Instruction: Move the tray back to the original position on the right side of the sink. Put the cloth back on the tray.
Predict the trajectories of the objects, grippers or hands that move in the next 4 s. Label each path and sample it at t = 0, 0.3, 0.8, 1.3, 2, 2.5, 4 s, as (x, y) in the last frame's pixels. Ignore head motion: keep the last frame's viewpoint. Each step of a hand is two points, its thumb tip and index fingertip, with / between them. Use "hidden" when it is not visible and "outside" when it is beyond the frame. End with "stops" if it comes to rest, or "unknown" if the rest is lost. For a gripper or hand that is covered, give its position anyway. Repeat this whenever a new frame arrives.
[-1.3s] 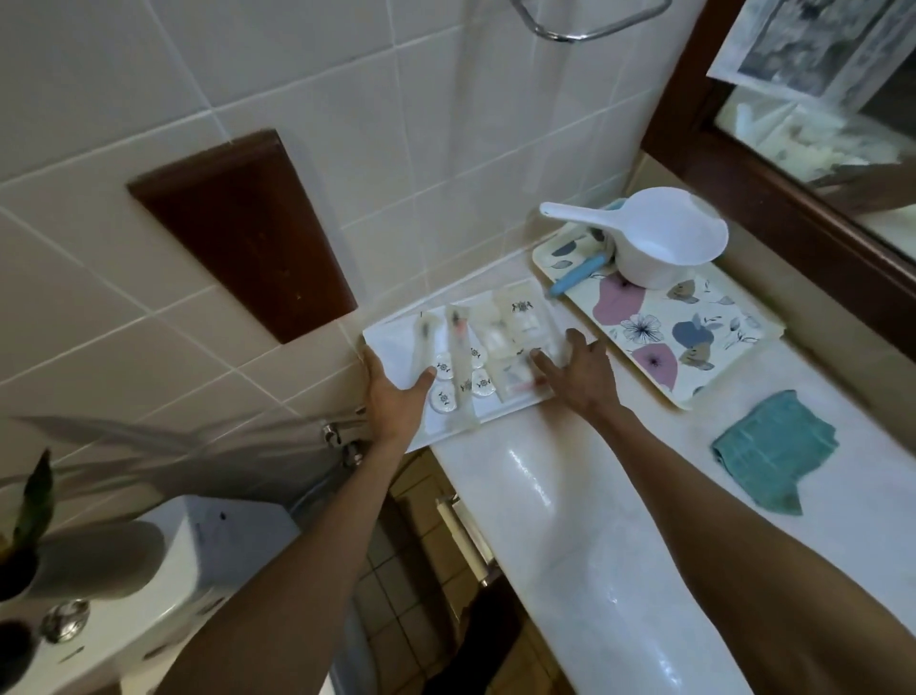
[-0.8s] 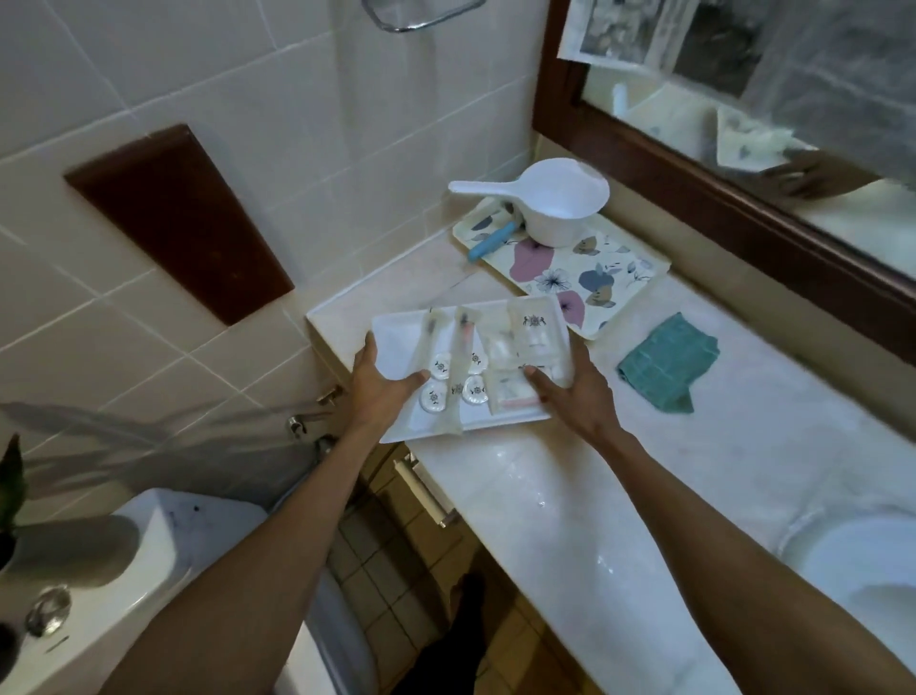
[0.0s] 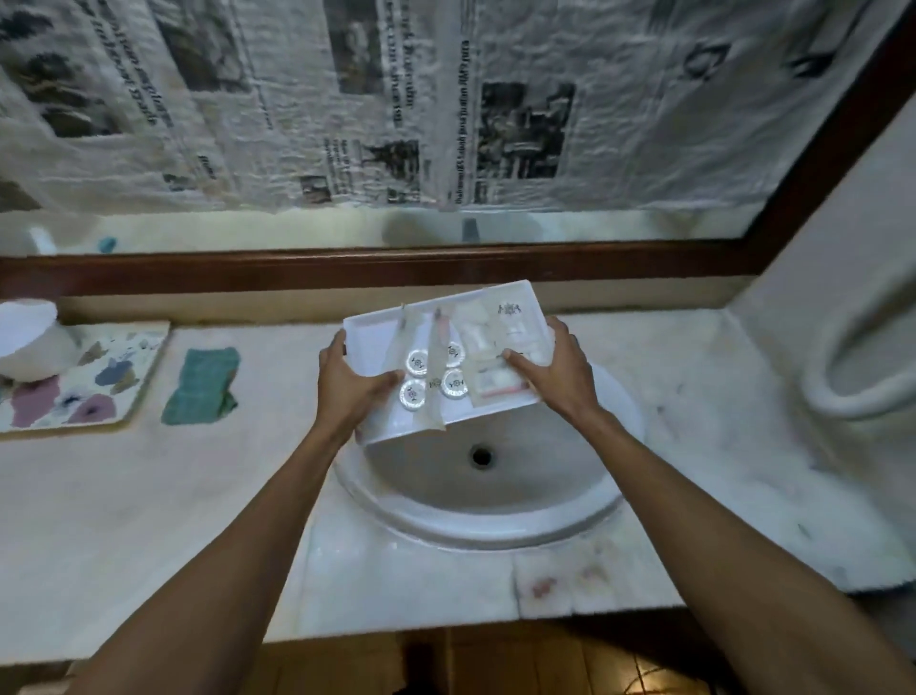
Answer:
white tray of toiletries: (447, 360) (579, 331) (701, 322) (694, 318) (705, 317) (717, 313) (570, 333)
left hand: (404, 374)/(347, 334) (523, 340)/(485, 300) (639, 332)/(609, 298) (645, 334)/(601, 313) (651, 386)/(620, 315) (663, 375)/(613, 323) (245, 394)/(240, 382)
right hand: (505, 352)/(541, 323) (626, 343)/(665, 327) (747, 353)/(777, 355) (716, 342)/(742, 348) (699, 380)/(749, 339) (715, 370)/(763, 339) (303, 362)/(311, 338)

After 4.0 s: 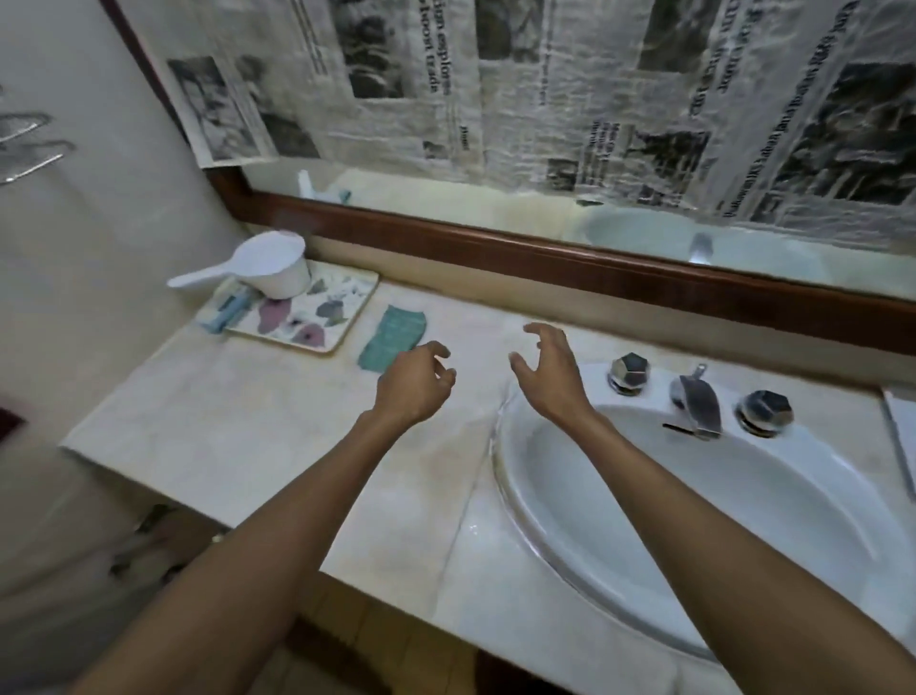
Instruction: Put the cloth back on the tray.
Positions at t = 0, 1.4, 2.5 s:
teal cloth: (392, 338) (403, 340) (334, 318)
left hand: (452, 369)/(447, 355) (400, 326)/(395, 315) (331, 298)/(324, 275)
right hand: (514, 355)/(526, 330) (442, 333)/(450, 330) (381, 330)/(405, 318)

